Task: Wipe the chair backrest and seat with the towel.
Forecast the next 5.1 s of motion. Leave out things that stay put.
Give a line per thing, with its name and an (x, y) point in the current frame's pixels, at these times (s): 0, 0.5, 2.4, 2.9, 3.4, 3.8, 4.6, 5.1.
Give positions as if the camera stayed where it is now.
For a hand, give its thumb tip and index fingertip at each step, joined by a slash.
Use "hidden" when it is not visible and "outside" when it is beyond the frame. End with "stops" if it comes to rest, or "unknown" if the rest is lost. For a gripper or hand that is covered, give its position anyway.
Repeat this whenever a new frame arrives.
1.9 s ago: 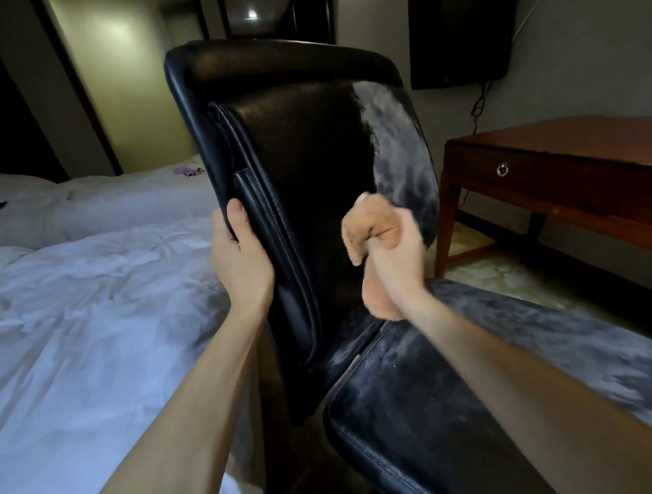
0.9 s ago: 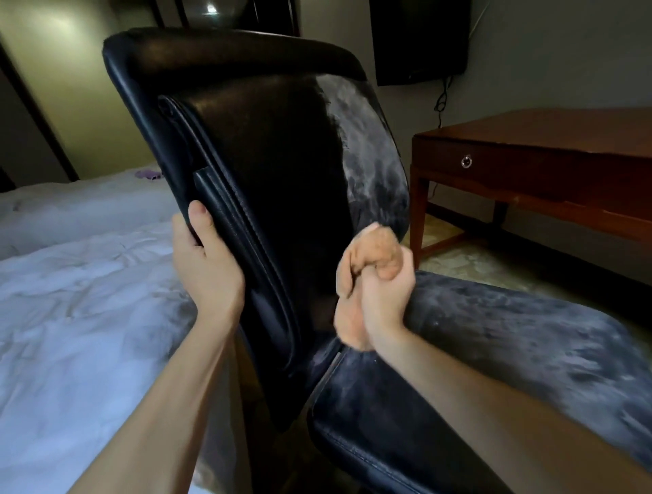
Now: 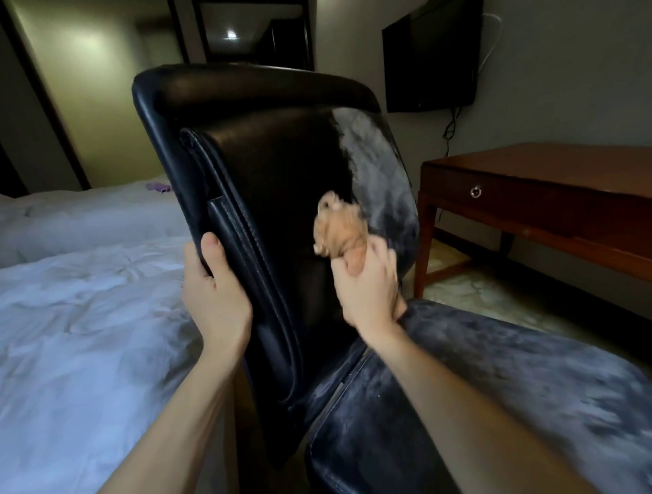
peach-orange towel: (346, 239) (332, 190) hidden (350, 363) (372, 337) (323, 448) (354, 383) (368, 354)
right hand: (343, 264)/(346, 249) (339, 199)/(353, 150) unknown

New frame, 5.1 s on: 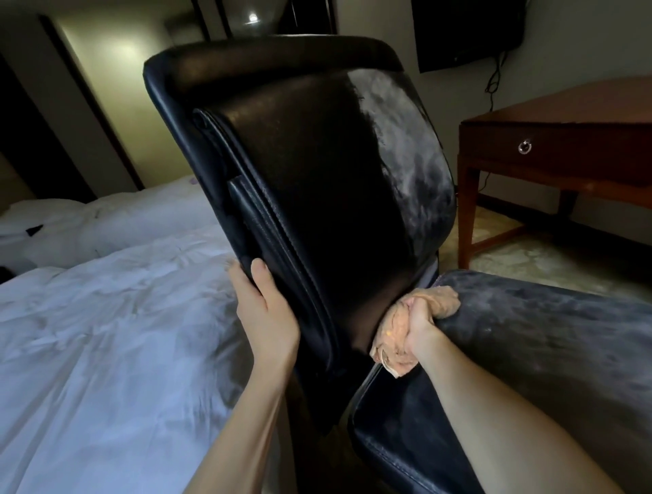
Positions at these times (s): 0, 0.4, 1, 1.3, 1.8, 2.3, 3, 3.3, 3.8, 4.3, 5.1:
peach-orange towel: (405, 326) (405, 314) (344, 394) (383, 367) (433, 344) (401, 403) (440, 395) (414, 338) (434, 392) (423, 352) (452, 408)
left hand: (252, 264)/(263, 264) (254, 265)/(267, 273) (256, 265)/(266, 274) (268, 293)/(260, 269) (288, 322)/(287, 305) (283, 327)/(284, 314) (372, 438)/(378, 442) (394, 404)/(397, 406) (382, 399)/(366, 385) (385, 398)/(361, 379) (387, 395)/(364, 374)
right hand: (413, 298)/(400, 305) (412, 289)/(406, 290) (352, 349)/(364, 351) (374, 337)/(371, 340) (431, 321)/(430, 317) (385, 443)/(387, 418) (385, 441)/(369, 406) (407, 349)/(408, 320) (409, 406)/(393, 378) (402, 359)/(399, 342) (414, 397)/(403, 380)

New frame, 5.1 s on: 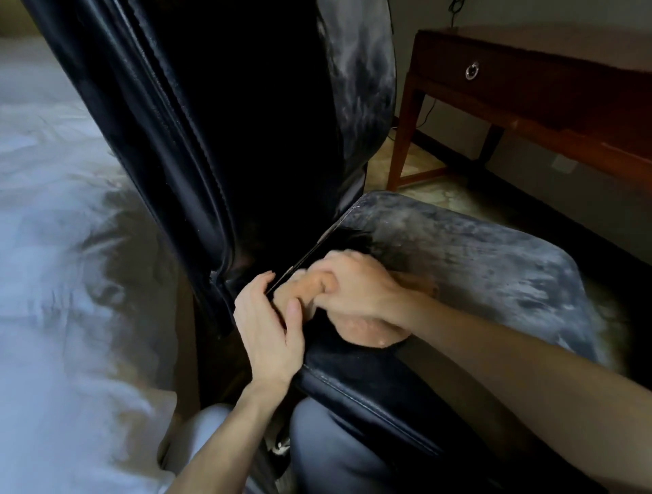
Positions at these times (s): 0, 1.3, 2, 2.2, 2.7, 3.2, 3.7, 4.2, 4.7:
peach-orange towel: (351, 308) (352, 248) (275, 338) (305, 295) (369, 312) (420, 346) (346, 303) (449, 393) (381, 352)
left hand: (289, 293)/(269, 274) (295, 288)/(292, 278) (244, 252)/(278, 277) (242, 267)/(278, 267) (310, 255)/(321, 265) (299, 254)/(321, 261) (280, 253)/(309, 259) (324, 261)/(333, 265) (301, 262)/(320, 271)
right hand: (318, 297)/(309, 282) (344, 263)/(346, 226) (271, 317)/(256, 309) (312, 275)/(306, 271) (330, 324)/(312, 284) (414, 335)/(410, 327) (318, 335)/(316, 296) (440, 379)/(444, 360) (342, 383)/(351, 354)

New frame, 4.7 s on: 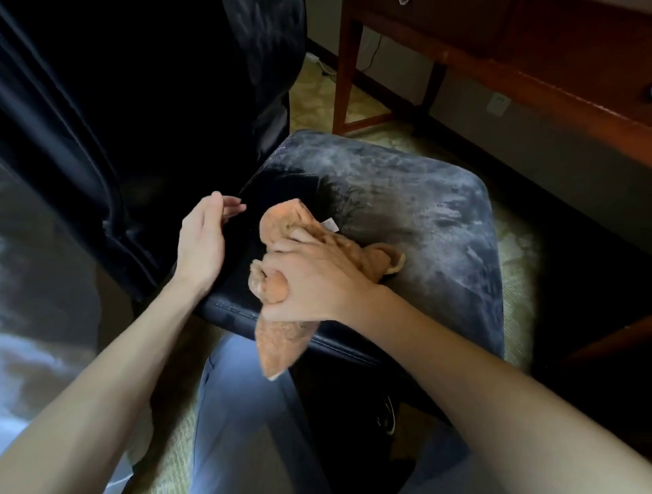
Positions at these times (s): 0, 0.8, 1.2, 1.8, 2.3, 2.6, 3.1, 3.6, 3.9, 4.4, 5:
peach-orange towel: (301, 277) (318, 295) (363, 309) (489, 316) (433, 314) (509, 315) (518, 311) (417, 294) (324, 220) (363, 254) (299, 251)
left hand: (214, 195)/(240, 206) (252, 212)/(267, 226) (254, 220)/(263, 222) (292, 237)/(295, 243) (288, 239)/(292, 244) (291, 245)/(295, 248) (313, 260)/(307, 257) (336, 277)/(319, 264) (289, 263)/(278, 255) (291, 245)/(288, 233) (255, 233)/(244, 215)
right hand: (260, 308)/(272, 283) (293, 315)/(290, 220) (350, 341)/(344, 284) (492, 336)/(492, 284) (439, 341)/(446, 300) (511, 325)/(530, 307) (528, 313)/(530, 308) (371, 275)/(395, 268) (334, 188)/(350, 192) (325, 246)/(350, 195) (277, 244)/(275, 230)

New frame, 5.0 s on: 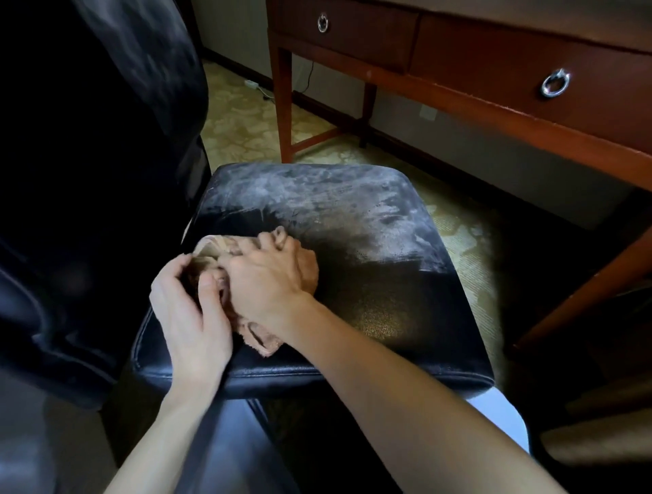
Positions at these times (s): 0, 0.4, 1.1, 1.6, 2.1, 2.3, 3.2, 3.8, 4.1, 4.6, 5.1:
peach-orange towel: (255, 285) (411, 281) (306, 276) (473, 304) (390, 264) (294, 248) (486, 315) (292, 253) (353, 243) (455, 282) (398, 246)
left hand: (201, 278)/(189, 260) (223, 274)/(213, 266) (233, 278)/(219, 266) (237, 273)/(220, 264) (250, 279)/(233, 268) (239, 275)/(228, 269) (245, 276)/(224, 265) (231, 278)/(215, 265) (226, 276)/(208, 266) (226, 277)/(212, 264) (189, 290)/(181, 268)
right hand: (230, 282)/(227, 268) (411, 257)/(406, 255) (261, 272)/(268, 251) (455, 259)/(453, 269) (356, 205)/(364, 201) (236, 268)/(234, 222) (454, 265)/(463, 289) (232, 268)/(233, 235) (295, 238)/(311, 227) (439, 227)/(454, 253) (338, 218)/(349, 223)

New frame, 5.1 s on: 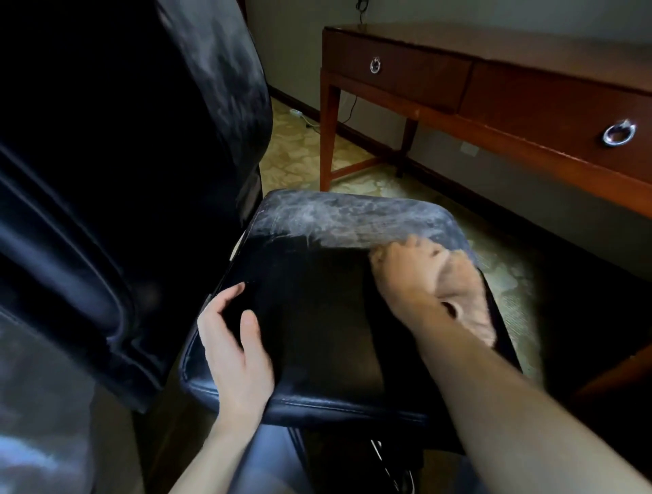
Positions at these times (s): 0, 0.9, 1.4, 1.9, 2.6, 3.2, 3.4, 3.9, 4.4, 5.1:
peach-orange towel: (443, 285) (291, 268) (272, 298) (276, 281) (261, 274) (387, 287) (471, 326) (403, 317) (497, 350) (497, 424)
left hand: (243, 313)/(236, 290) (216, 322)/(195, 298) (214, 324)/(188, 294) (234, 314)/(205, 288) (246, 311)/(219, 287) (226, 292)/(219, 281) (222, 282)/(219, 279) (334, 317)/(322, 302) (391, 343)/(381, 320) (421, 348)/(404, 308)
right hand: (384, 252)/(392, 257) (254, 277)/(264, 255) (240, 306)/(243, 283) (239, 273)/(250, 254) (225, 279)/(233, 270) (365, 270)/(370, 253) (458, 305)/(463, 302) (382, 312)/(382, 289) (498, 331)/(497, 314) (525, 394)/(509, 391)

